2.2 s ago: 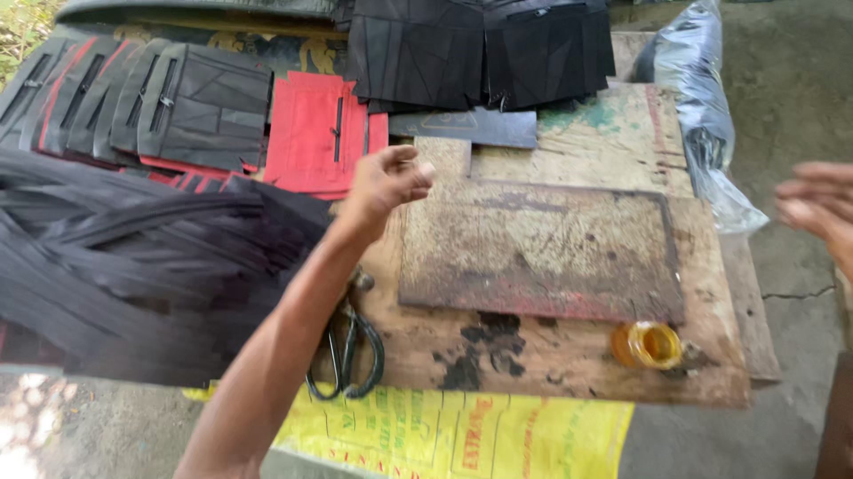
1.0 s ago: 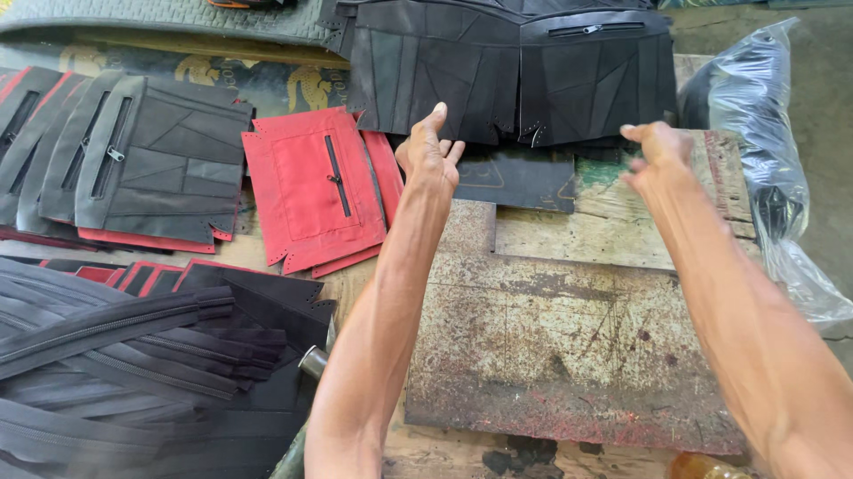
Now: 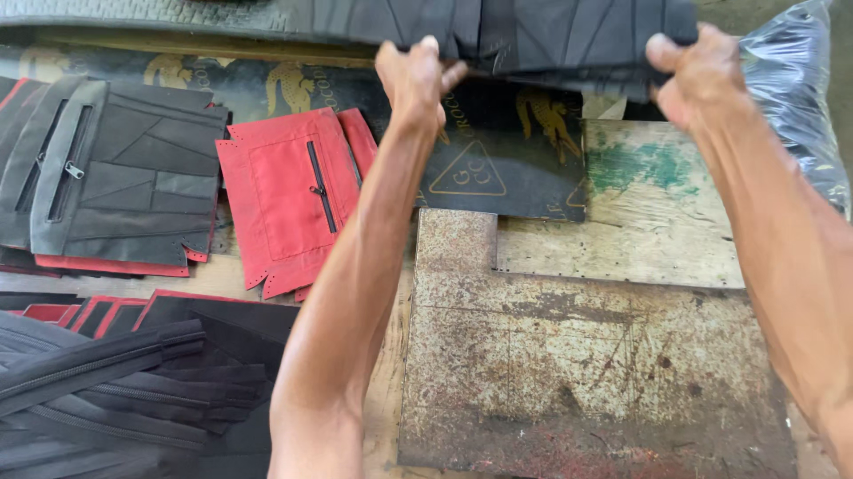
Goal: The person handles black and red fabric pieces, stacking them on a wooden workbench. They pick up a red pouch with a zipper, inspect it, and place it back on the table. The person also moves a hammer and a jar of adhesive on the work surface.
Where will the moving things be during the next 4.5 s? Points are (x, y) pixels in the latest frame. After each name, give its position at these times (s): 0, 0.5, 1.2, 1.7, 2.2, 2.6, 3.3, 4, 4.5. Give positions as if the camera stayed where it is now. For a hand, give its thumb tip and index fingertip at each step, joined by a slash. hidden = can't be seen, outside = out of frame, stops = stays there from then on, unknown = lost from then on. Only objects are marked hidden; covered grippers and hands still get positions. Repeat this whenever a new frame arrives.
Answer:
stack of black patchwork panels: (507, 33) (523, 21) (543, 16) hidden hidden hidden (568, 13) stops
wooden-handled hammer: (308, 410) (308, 410) (308, 410) (308, 410) (308, 410) outside outside outside (311, 473)
black-handled scissors: (335, 438) (335, 438) (335, 438) (335, 438) (335, 438) (335, 438) outside (356, 472) (367, 472)
left hand: (434, 44)/(420, 44) (440, 36)/(417, 53) outside unknown
right hand: (656, 42)/(657, 18) (633, 63)/(637, 68) (633, 33)/(636, 21) (629, 10)/outside outside/(774, 64) outside outside outside outside

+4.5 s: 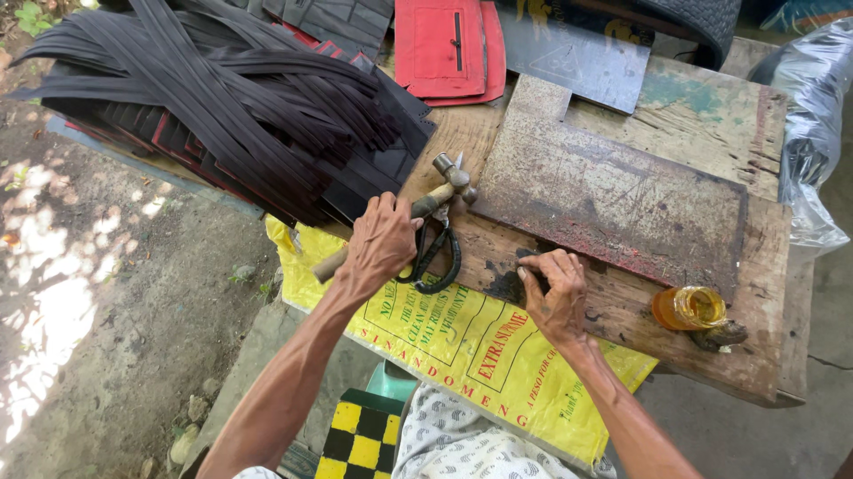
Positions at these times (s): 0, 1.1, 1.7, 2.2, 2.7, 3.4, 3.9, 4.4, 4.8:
wooden-handled hammer: (407, 214) hidden hidden hidden hidden hidden hidden hidden outside
black-handled scissors: (435, 247) hidden hidden hidden hidden hidden hidden hidden (265, 6)
black and red panel with zipper pocket: hidden (395, 153) (395, 153) (395, 153) (395, 153) (395, 153) (400, 157) (474, 184) (471, 200)
right hand: (525, 269)/(528, 263) (525, 253)/(526, 245) (538, 271)/(541, 261) (530, 256)/(530, 249) (527, 263)/(528, 257) (527, 267)/(528, 262) (528, 269)/(528, 263) (565, 294)/(568, 290) (573, 315)/(576, 307)

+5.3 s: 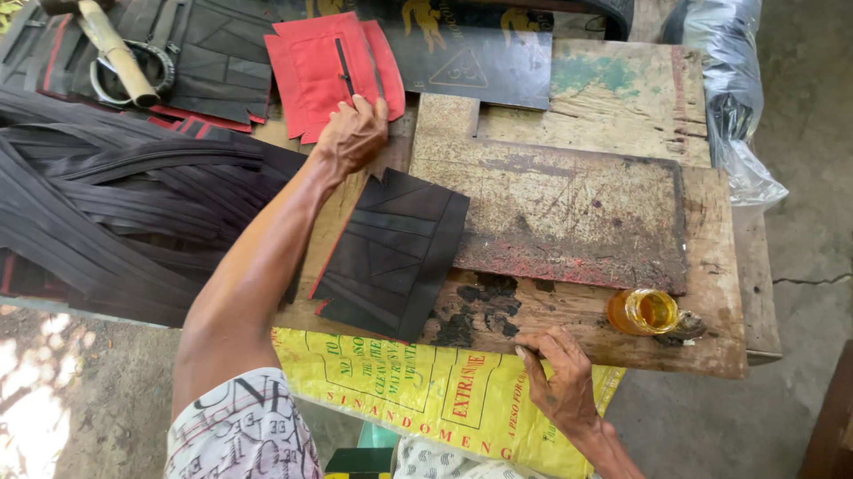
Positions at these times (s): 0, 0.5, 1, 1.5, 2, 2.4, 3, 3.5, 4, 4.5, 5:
stack of red zippered panels: (333, 75) (337, 66) (588, 92) (598, 145) (596, 146) (598, 149) (595, 150) (604, 146) (467, 149) outside outside
left hand: (371, 124)/(371, 100) (354, 109)/(362, 99) (580, 122)/(582, 114) (580, 168)/(539, 119) (561, 145)/(545, 110) (561, 152)/(542, 130) (547, 152)/(537, 130) (552, 151)/(541, 136) (434, 181)/(423, 145) outside outside
right hand: (523, 351)/(524, 343) (524, 347)/(524, 337) (714, 174)/(678, 168) (642, 199)/(645, 176) (642, 204)/(646, 181) (644, 201)/(644, 179) (640, 200)/(643, 180) (630, 184)/(665, 154) (558, 198)/(587, 148) (466, 293)/(468, 266) (470, 294)/(471, 279)

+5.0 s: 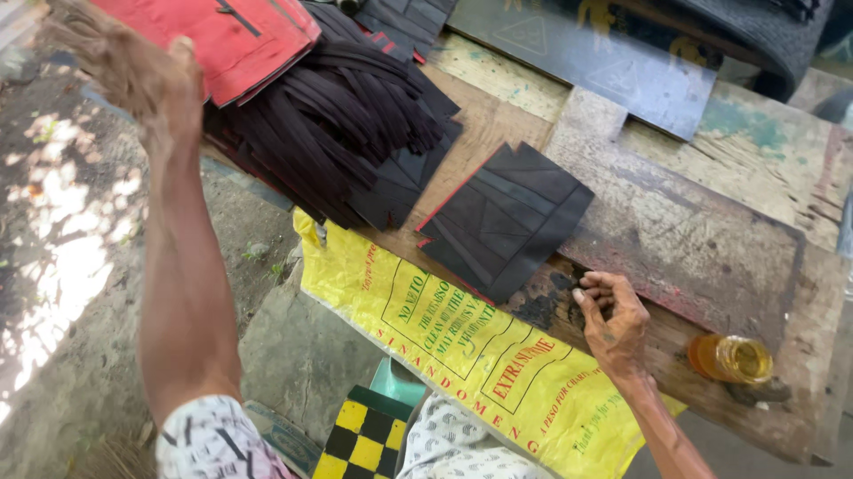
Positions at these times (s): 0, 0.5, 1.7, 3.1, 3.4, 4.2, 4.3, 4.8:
stack of red zippered panels: (213, 33) (279, 47) (279, 47) hidden hidden hidden hidden hidden
black and red panel with zipper pocket: (507, 221) (514, 212) (666, 250) (515, 202) (551, 158) (625, 293) (631, 295) (633, 297)
jar of amber adhesive: (728, 359) (728, 359) (728, 359) (763, 371) (768, 372) (784, 369) stops
dark lump of dried glue: (760, 391) (760, 391) (760, 391) (760, 391) (760, 391) (760, 391) (799, 388) hidden
left hand: (176, 53)/(103, 26) (548, 280)/(524, 207) (689, 189)/(713, 141) (500, 258)/(517, 239) (565, 158)/(562, 150) (626, 252)/(624, 244) (626, 264)/(629, 243) (620, 269)/(630, 248)
right hand: (579, 297)/(587, 283) (605, 347)/(617, 347) (729, 287)/(734, 268) (724, 375)/(813, 336) (730, 379)/(821, 341) (768, 396)/outside (781, 398)/(852, 367) (733, 378)/(757, 362)

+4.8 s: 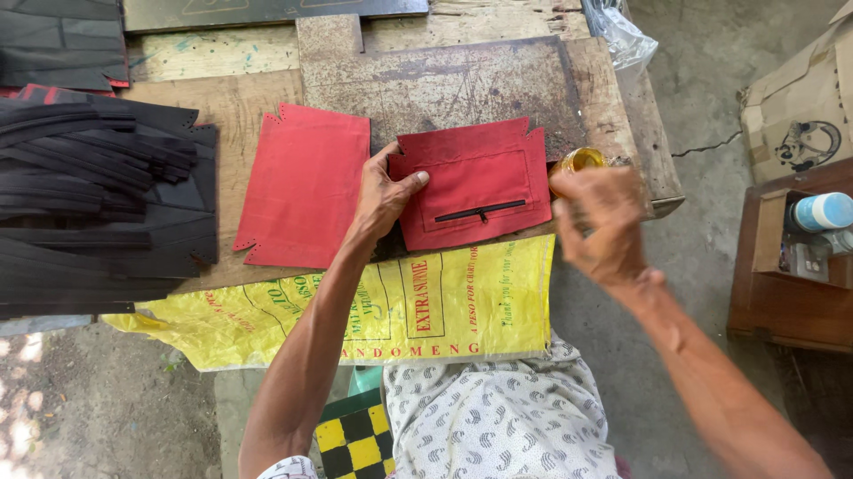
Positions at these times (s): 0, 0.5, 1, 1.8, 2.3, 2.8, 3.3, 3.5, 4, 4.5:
right hand: (554, 206)/(557, 181) (576, 192)/(558, 180) (612, 199)/(583, 176) (730, 160)/(732, 161) (539, 285)/(550, 223) (534, 288)/(540, 222) (545, 276)/(534, 230) (563, 271)/(549, 221) (562, 263)/(551, 215) (550, 281)/(546, 224)

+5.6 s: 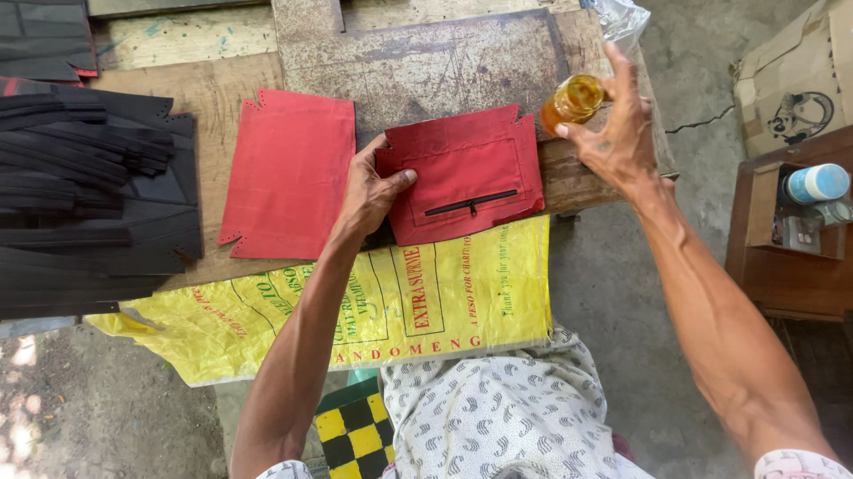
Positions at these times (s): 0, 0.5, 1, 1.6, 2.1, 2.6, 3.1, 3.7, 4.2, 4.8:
right hand: (556, 127)/(608, 43) (589, 168)/(639, 113) (602, 140)/(578, 107) (621, 121)/(592, 112) (541, 248)/(549, 198) (476, 299)/(497, 226) (475, 301)/(473, 234) (446, 312)/(428, 245) (435, 308)/(406, 247) (436, 304)/(403, 244)

